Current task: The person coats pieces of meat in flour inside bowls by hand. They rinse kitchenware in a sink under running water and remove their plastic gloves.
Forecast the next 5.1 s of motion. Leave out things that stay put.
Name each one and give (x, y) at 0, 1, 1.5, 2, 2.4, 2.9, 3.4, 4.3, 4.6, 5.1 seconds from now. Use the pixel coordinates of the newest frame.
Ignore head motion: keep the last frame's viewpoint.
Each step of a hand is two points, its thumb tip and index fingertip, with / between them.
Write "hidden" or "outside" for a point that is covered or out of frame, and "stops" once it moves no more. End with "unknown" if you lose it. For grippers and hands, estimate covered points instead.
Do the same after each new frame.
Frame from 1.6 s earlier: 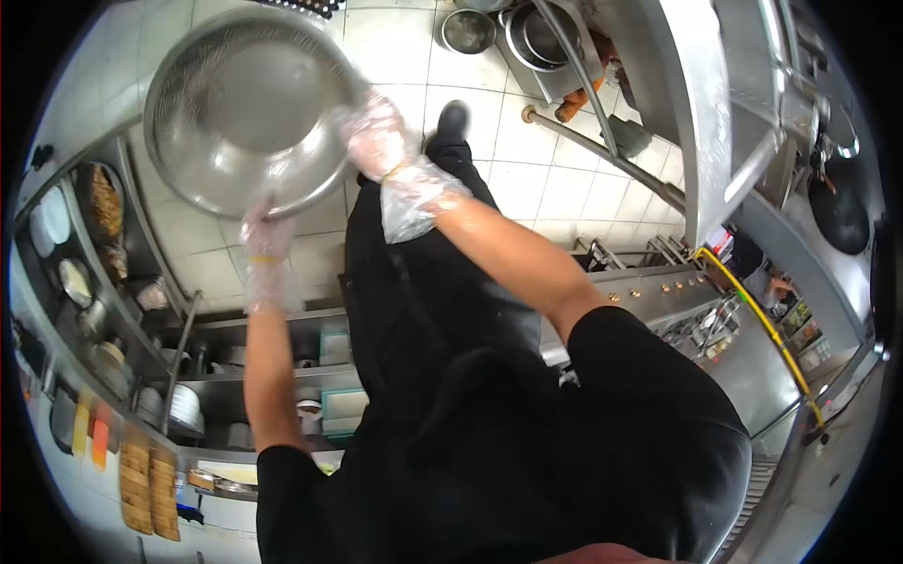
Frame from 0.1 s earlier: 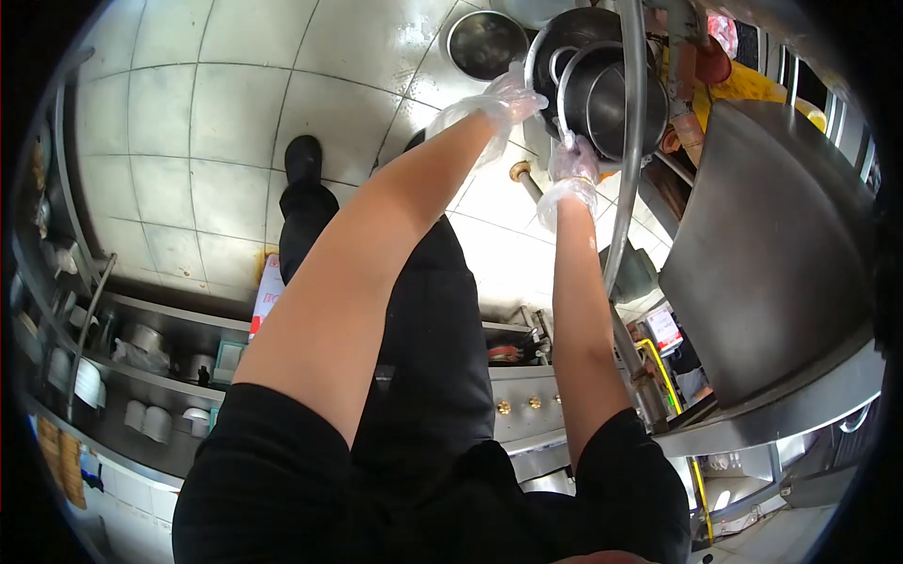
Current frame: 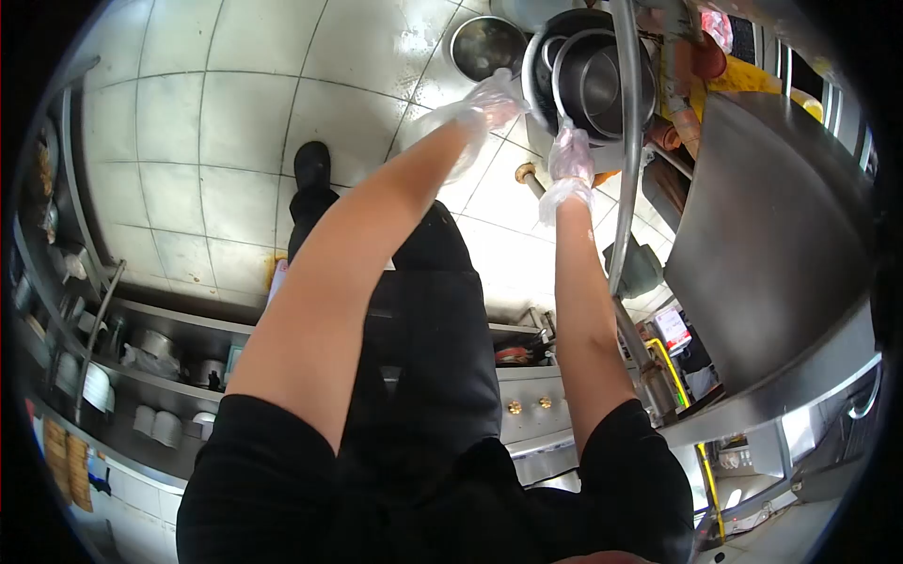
left hand: (515, 107)/(513, 97) (820, 451)/(832, 429) unknown
right hand: (565, 133)/(569, 145) (831, 401)/(829, 365) unknown

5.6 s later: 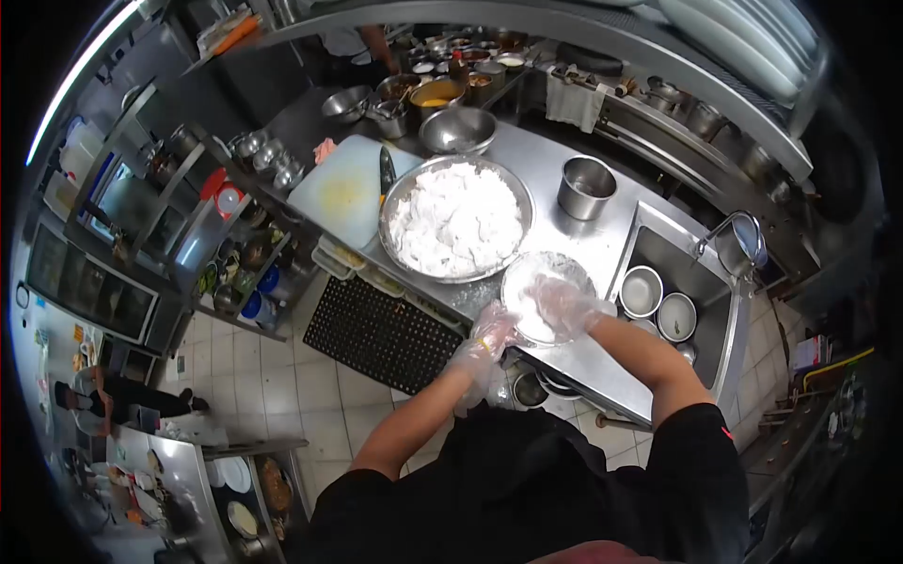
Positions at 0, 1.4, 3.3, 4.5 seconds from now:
flour-coated piece of meat: (539, 299) (506, 205) hidden hidden
right hand: (542, 313)/(534, 297) (516, 222)/(509, 203) (478, 188)/(472, 164) (533, 319)/(524, 308)

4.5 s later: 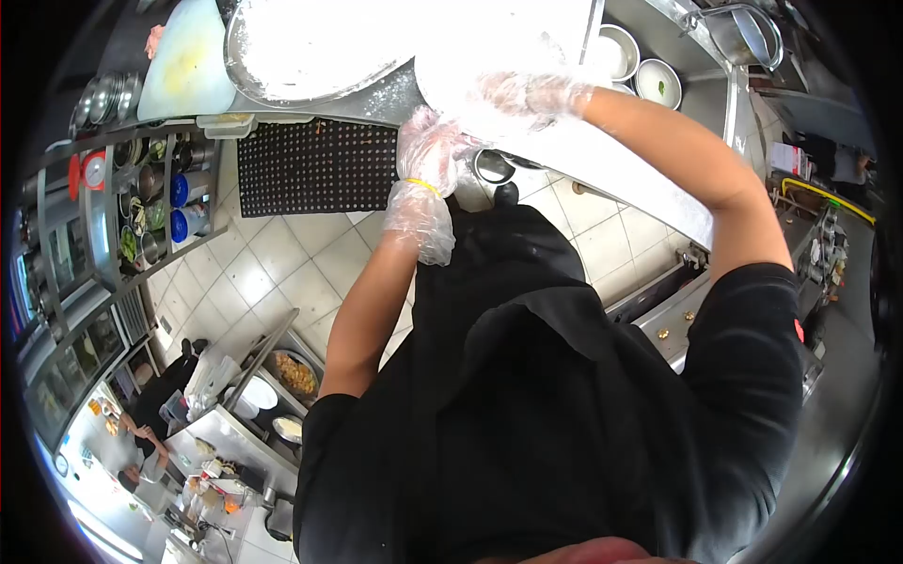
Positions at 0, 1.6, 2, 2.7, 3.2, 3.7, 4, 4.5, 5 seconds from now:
steel pot of flour: (487, 68) (558, 64) (655, 73) (390, 179) (213, 325) (133, 296) (98, 280) (90, 278) hidden
left hand: (458, 123)/(458, 108) (514, 60)/(519, 46) (597, 46)/(586, 36) (331, 237)/(326, 230) (237, 345)/(237, 344) (154, 320)/(152, 316) (108, 299)/(107, 300) (106, 273)/(104, 278) (192, 205)/(204, 187)
right hand: (487, 107)/(470, 94) (580, 96)/(558, 79) (657, 88)/(628, 64) (443, 164)/(419, 148) (207, 320)/(203, 313) (129, 294)/(125, 293) (60, 226)/(64, 235) (122, 196)/(131, 192) (426, 290)/(402, 233)

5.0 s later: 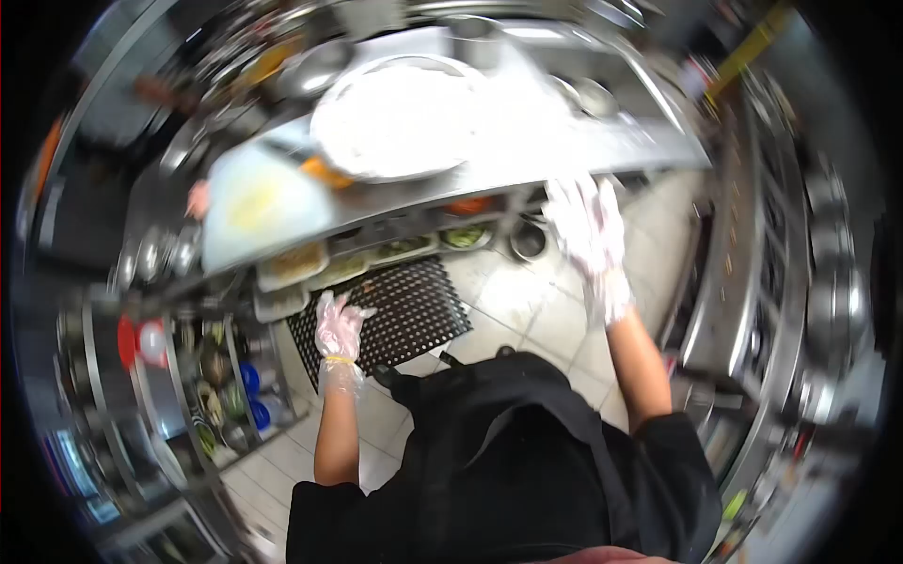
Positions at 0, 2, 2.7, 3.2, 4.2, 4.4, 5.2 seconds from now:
left hand: (318, 311)/(323, 297) (619, 83)/(612, 86) (616, 102)/(612, 103) (614, 108)/(607, 108) (623, 69)/(613, 70) (607, 100)/(593, 92) (603, 50)/(592, 44)
right hand: (606, 190)/(573, 170) (620, 91)/(616, 93) (608, 96)/(599, 99) (617, 86)/(612, 91) (621, 82)/(610, 80) (622, 108)/(610, 102) (658, 73)/(653, 80)

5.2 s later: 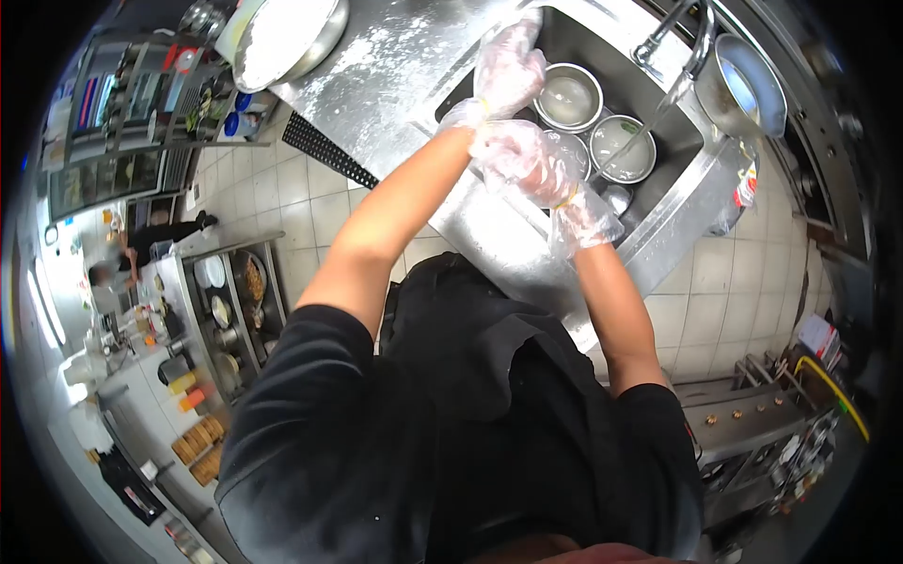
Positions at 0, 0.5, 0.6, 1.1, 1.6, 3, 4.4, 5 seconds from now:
chrome faucet handle: (645, 54) (645, 54) (645, 54) (645, 54) (645, 54) (645, 54) (645, 54) (662, 67)
left hand: (540, 54)/(539, 35) (523, 18)/outside (501, 7)/outside (564, 158)/(573, 145) (562, 213)/(561, 208) (498, 96)/(501, 91) (717, 223)/(721, 195) (650, 82)/(672, 72)
right hand: (482, 150)/(476, 154) (445, 204)/(439, 183) (460, 208)/(455, 181) (600, 46)/(591, 27) (582, 41)/(590, 21) (622, 237)/(640, 210) (793, 267)/(806, 264) (743, 264)/(743, 259)

